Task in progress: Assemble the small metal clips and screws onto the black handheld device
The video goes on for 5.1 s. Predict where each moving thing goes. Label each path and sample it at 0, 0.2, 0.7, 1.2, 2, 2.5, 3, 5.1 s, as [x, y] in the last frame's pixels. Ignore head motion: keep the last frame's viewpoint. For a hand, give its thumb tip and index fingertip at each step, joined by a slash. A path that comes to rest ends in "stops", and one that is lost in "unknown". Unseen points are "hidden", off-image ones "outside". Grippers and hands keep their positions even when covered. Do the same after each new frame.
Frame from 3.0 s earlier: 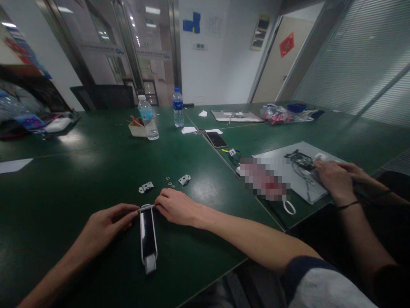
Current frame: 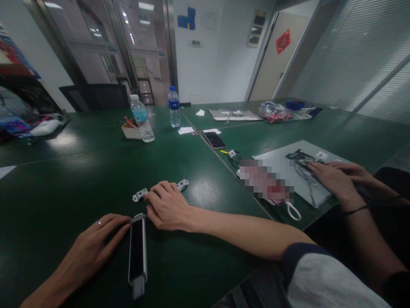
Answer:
right hand: [147, 208]/[147, 201] [159, 194]/[161, 188] [162, 191]/[165, 185] [163, 190]/[162, 189] [151, 197]/[158, 198] [151, 194]/[154, 193] [170, 180]/[171, 182] [176, 193]/[175, 188]

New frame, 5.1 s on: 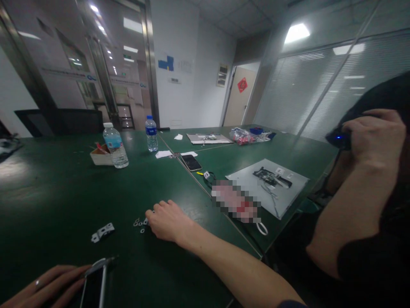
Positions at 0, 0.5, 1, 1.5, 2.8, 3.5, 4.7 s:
black handheld device with silver frame: hidden hidden [101, 297] outside outside outside outside
small metal hinge clip: hidden hidden hidden [134, 239] [79, 272] [77, 287] [79, 292]
right hand: [150, 224]/[149, 218] [142, 225]/[147, 214] [148, 200]/[150, 197] [127, 236]/[125, 230] [121, 257]/[123, 245] [123, 265]/[130, 261] [114, 267]/[124, 256]

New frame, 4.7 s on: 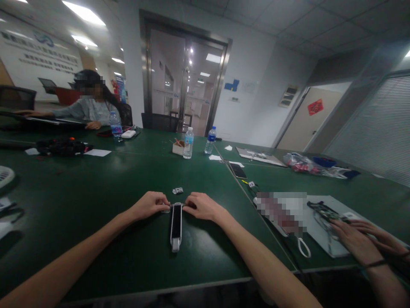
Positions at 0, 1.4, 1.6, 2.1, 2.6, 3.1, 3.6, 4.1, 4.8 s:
small metal hinge clip: [177, 190] [179, 192] [188, 187] [177, 203] [180, 202] [183, 204] [185, 206] [188, 207] [190, 208]
right hand: [183, 208]/[186, 206] [183, 193]/[182, 190] [190, 189]/[190, 188] [181, 207]/[181, 205] [183, 204]/[183, 202] [185, 202]/[185, 201] [186, 202]/[184, 201] [189, 207]/[185, 203] [202, 194]/[200, 193]

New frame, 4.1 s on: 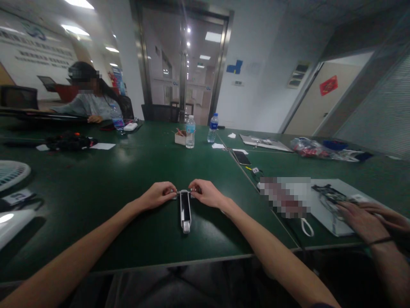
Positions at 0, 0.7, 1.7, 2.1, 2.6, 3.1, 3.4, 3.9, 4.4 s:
right hand: [194, 193]/[190, 190] [206, 182]/[204, 181] [200, 184]/[199, 183] [201, 183]/[199, 184] [195, 191]/[195, 195] [195, 191]/[195, 194] [195, 192]/[194, 194] [195, 194]/[193, 193] [205, 180]/[202, 176]

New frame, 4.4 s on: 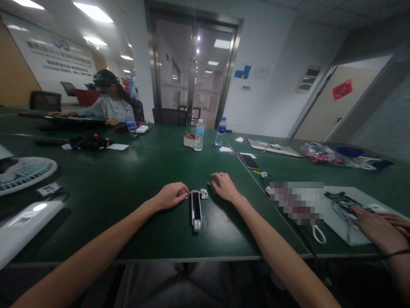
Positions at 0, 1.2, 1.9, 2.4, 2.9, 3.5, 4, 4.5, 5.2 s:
right hand: [213, 182]/[210, 177] [195, 192]/[191, 195] [207, 195]/[207, 196] [205, 195]/[206, 196] [205, 196]/[204, 193] [215, 186]/[214, 185] [216, 188]/[214, 187] [207, 195]/[205, 194] [204, 195]/[206, 192]

